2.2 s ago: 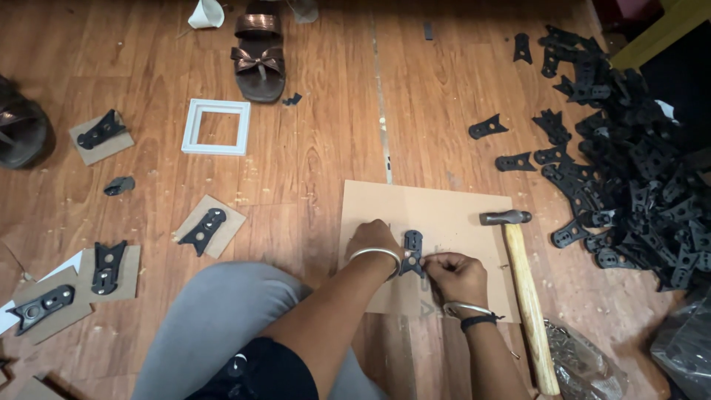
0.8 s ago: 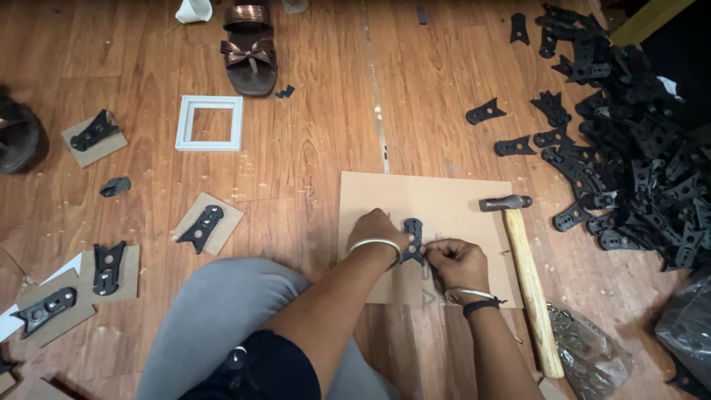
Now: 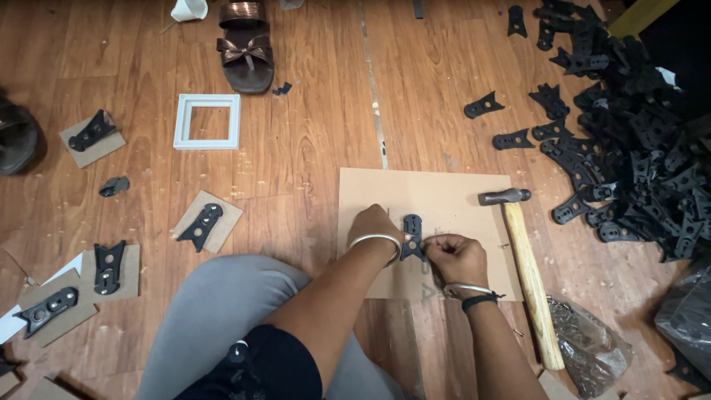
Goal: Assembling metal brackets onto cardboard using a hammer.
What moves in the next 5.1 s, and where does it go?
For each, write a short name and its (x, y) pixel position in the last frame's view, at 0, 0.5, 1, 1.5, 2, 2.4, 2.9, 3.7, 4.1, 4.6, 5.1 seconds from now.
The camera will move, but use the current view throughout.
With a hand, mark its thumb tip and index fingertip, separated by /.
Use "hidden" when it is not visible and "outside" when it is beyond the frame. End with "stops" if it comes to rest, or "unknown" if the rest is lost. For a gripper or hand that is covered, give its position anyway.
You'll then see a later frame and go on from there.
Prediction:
wooden-handled hammer: (529, 273) (529, 273) (529, 273) (529, 273) (529, 273) (529, 273) (529, 273) (529, 273) (531, 264) (491, 245) (480, 242)
left hand: (409, 239)/(383, 226) (408, 238)/(382, 226) (410, 239)/(381, 224) (409, 239)/(377, 220) (398, 233)/(379, 216) (400, 236)/(381, 218) (406, 238)/(380, 218) (396, 231)/(381, 217) (405, 236)/(383, 218) stops
right hand: (429, 246)/(428, 245) (427, 247)/(425, 245) (428, 246)/(425, 245) (540, 216)/(533, 218) (497, 243)/(500, 240) (438, 229)/(435, 227) (417, 213)/(415, 216) (417, 215)/(422, 217) (510, 282)/(551, 266) (492, 294)/(500, 282) (482, 306)/(495, 298)

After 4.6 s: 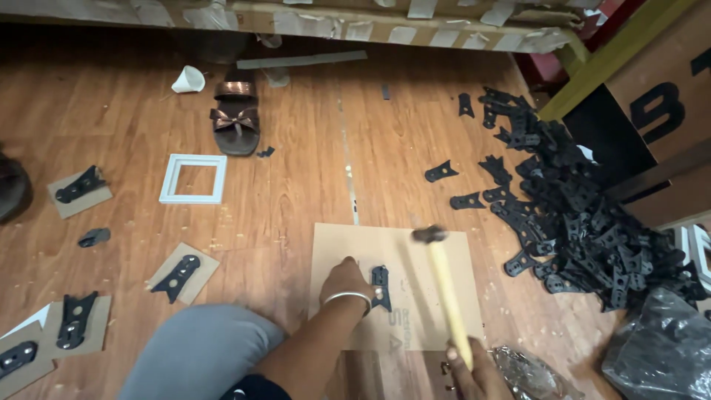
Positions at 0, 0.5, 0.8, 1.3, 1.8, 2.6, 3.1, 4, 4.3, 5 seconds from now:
wooden-handled hammer: (449, 300) (430, 296) (410, 314) (417, 308) (463, 296) (434, 286) (446, 284) stops
left hand: (378, 290)/(355, 273) (374, 288)/(354, 272) (373, 290)/(355, 274) (375, 290)/(355, 271) (368, 287)/(359, 275) (373, 288)/(346, 262) (369, 293)/(344, 264) (367, 285)/(355, 271) (364, 275)/(356, 269) (368, 285)/(354, 271)
right hand: (455, 348)/(463, 336) (444, 359)/(455, 351) (430, 361)/(438, 352) (435, 351)/(435, 348) (464, 348)/(453, 367) (444, 307)/(432, 335) (456, 318)/(469, 308) (423, 325)/(421, 329) (395, 278)/(394, 278) (393, 281)/(390, 283)

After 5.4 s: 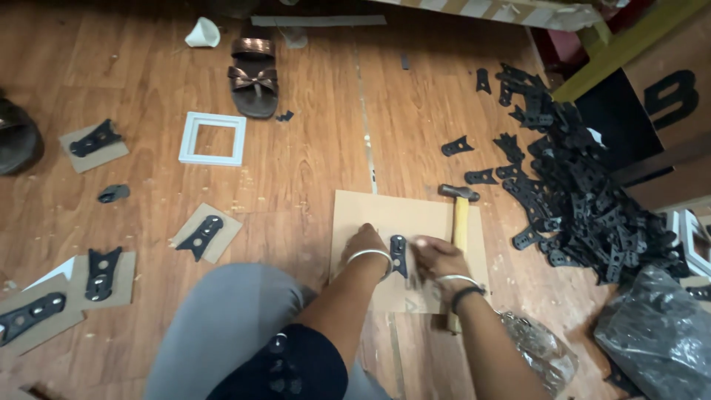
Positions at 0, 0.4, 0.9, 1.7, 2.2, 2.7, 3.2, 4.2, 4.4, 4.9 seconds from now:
wooden-handled hammer: (459, 244) (475, 262) (498, 268) (494, 255) (488, 284) (462, 274) (441, 274) (429, 280) (463, 260) (437, 284)
black notched bracket: (398, 256) (398, 255) (403, 252) (398, 250) (402, 251) (401, 246) (403, 237) (405, 230) stops
small cardboard square: (401, 257) (402, 254) (398, 251) (395, 248) (400, 249) (398, 245) (399, 237) stops
left hand: (377, 242)/(367, 234) (382, 262)/(368, 236) (393, 268)/(343, 212) (389, 271)/(340, 209) (391, 267)/(341, 209) (397, 264)/(341, 208) (402, 251)/(344, 202) (386, 243)/(346, 199) (380, 231)/(345, 196) (388, 236)/(347, 199)
right hand: (425, 246)/(422, 245) (457, 263)/(460, 267) (496, 316)/(506, 301) (480, 295)/(486, 297) (471, 320)/(492, 313) (470, 322)/(481, 313) (446, 322)/(456, 311) (435, 327)/(448, 318) (448, 310)/(463, 302) (435, 328)/(459, 320)

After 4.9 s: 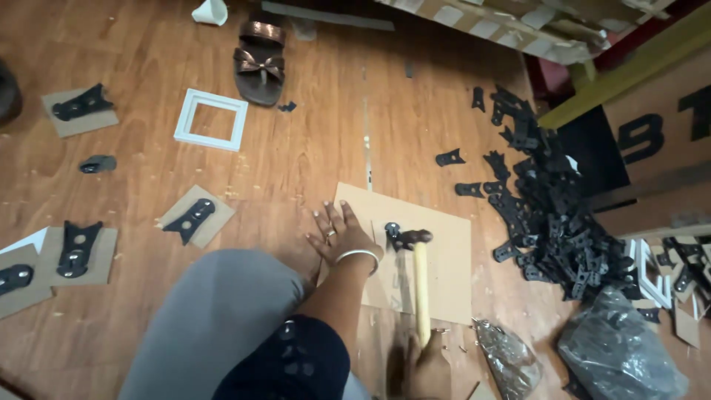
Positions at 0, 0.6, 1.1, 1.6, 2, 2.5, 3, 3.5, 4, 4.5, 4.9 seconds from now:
wooden-handled hammer: (422, 293) (415, 283) (434, 273) (451, 281) (442, 277) (438, 275) (438, 268) (421, 279) (450, 261) (444, 280) (463, 276)
black notched bracket: (396, 237) (392, 245) (395, 245) (384, 233) (390, 245) (378, 228) hidden hidden hidden hidden hidden
small cardboard square: (390, 243) (387, 245) (390, 245) (386, 243) (392, 246) (367, 234) (370, 241) (372, 238) (370, 234) (377, 237) (377, 234)
left hand: (378, 242)/(340, 201) (396, 261)/(340, 203) (395, 264)/(340, 202) (401, 263)/(393, 223) (408, 268)/(383, 217) (392, 249)/(393, 226) (368, 220)/(359, 193) (360, 263)/(365, 197) (365, 258)/(362, 203) stops
right hand: (414, 336)/(437, 329) (411, 328)/(424, 330) (430, 311)/(437, 316) (441, 298)/(431, 317) (420, 299)/(429, 315) (416, 298)/(427, 313) (421, 306)/(436, 312) (403, 328)/(421, 318) (423, 305)/(438, 308) (418, 317)/(430, 314) (433, 308)/(439, 312)

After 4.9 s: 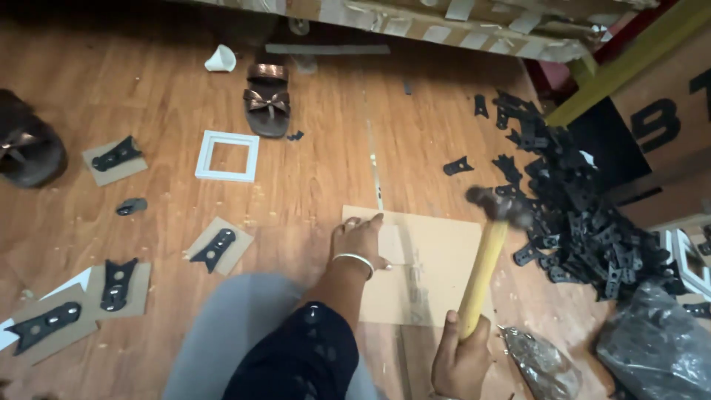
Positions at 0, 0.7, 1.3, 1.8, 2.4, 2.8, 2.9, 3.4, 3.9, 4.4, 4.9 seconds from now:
wooden-handled hammer: (482, 278) (455, 276) (484, 333) (498, 319) stops
black notched bracket: hidden hidden (439, 299) (451, 328) hidden hidden hidden hidden hidden hidden hidden
small cardboard square: (394, 246) (402, 238) (447, 295) (454, 320) hidden hidden hidden hidden hidden hidden hidden
left hand: (387, 267)/(378, 214) (392, 266)/(382, 223) (426, 282)/(431, 287) (437, 309)/(443, 310) (302, 242)/(295, 242) (299, 279)/(289, 278) (253, 281)/(241, 282) (343, 271)/(323, 274) (383, 284)/(358, 272) (384, 296)/(356, 277) (391, 289)/(357, 266)
right hand: (455, 313)/(462, 316) (444, 314)/(446, 328) (503, 308)/(496, 296) (487, 332)/(491, 314) (559, 303)/(574, 303) (537, 399)/(548, 369) (491, 384)/(501, 354) unknown

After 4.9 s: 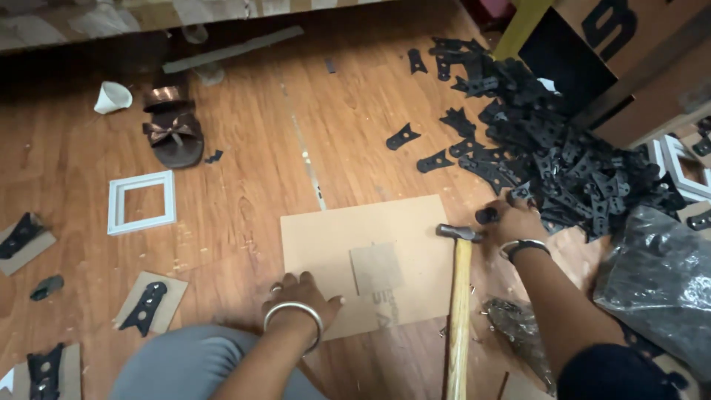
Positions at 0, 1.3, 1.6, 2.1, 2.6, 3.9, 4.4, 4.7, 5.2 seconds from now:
black notched bracket: (491, 213) (371, 293) (373, 271) (372, 274) (375, 277) (373, 278) (373, 279) stops
left hand: (342, 302)/(305, 284) (376, 266)/(370, 263) (346, 264)/(333, 252) (369, 277)/(351, 271) (382, 276)/(354, 266) stops
right hand: (489, 227)/(494, 208) (404, 295)/(403, 291) (398, 278)/(399, 276) (396, 283)/(399, 291) (397, 285)/(402, 290) (396, 287)/(403, 293) (397, 288)/(403, 291) (469, 266)/(470, 264) (489, 294)/(499, 289)

